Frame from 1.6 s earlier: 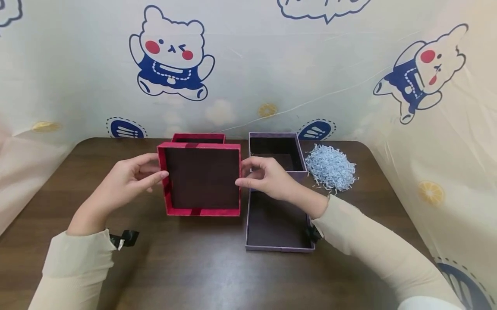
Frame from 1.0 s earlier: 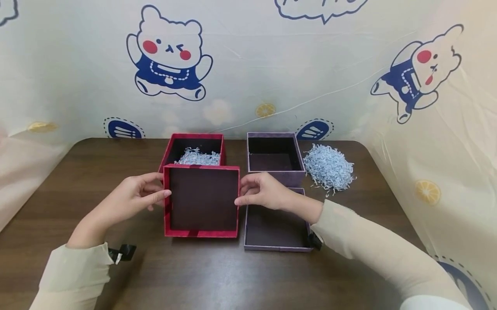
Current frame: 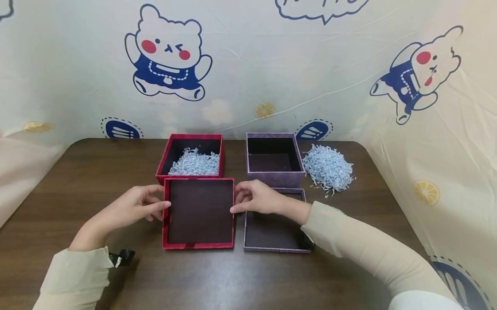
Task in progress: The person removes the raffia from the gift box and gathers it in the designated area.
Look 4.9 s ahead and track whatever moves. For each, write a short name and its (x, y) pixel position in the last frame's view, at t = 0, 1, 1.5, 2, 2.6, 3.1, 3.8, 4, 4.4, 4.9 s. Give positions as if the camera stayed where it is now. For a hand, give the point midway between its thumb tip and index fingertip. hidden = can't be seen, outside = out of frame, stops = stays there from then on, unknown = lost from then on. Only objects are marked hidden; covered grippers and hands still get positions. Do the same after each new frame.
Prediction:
red box lid: (199, 213) (197, 221) stops
left hand: (162, 200) (162, 206) (161, 209) (140, 191) (161, 155) (188, 150) (200, 155) (202, 157) (204, 161) (203, 164)
right hand: (225, 204) (220, 201) (225, 186) (225, 165) (206, 163) (203, 161) unknown

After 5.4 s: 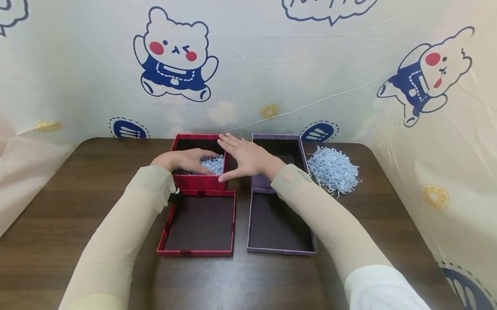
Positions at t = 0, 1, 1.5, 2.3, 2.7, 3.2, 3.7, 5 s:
bunch of light blue raffia: (207, 166) (209, 167) (210, 167) (210, 166) (208, 165) (203, 163) (198, 161) (187, 151)
left hand: (209, 165) (211, 169) (211, 170) (211, 169) (208, 167) (203, 162) (202, 157) (196, 141)

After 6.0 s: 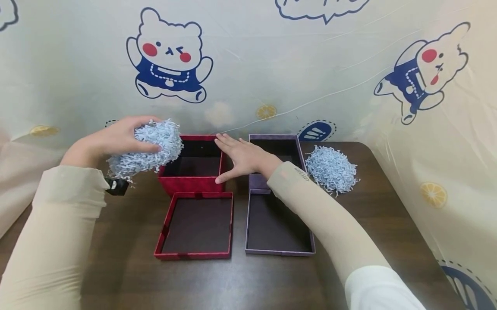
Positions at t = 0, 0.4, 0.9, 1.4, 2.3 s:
bunch of light blue raffia: (148, 149) (128, 160) (118, 177) (121, 187) (125, 199)
left hand: (157, 136) (136, 145) (128, 162) (130, 171) (133, 182)

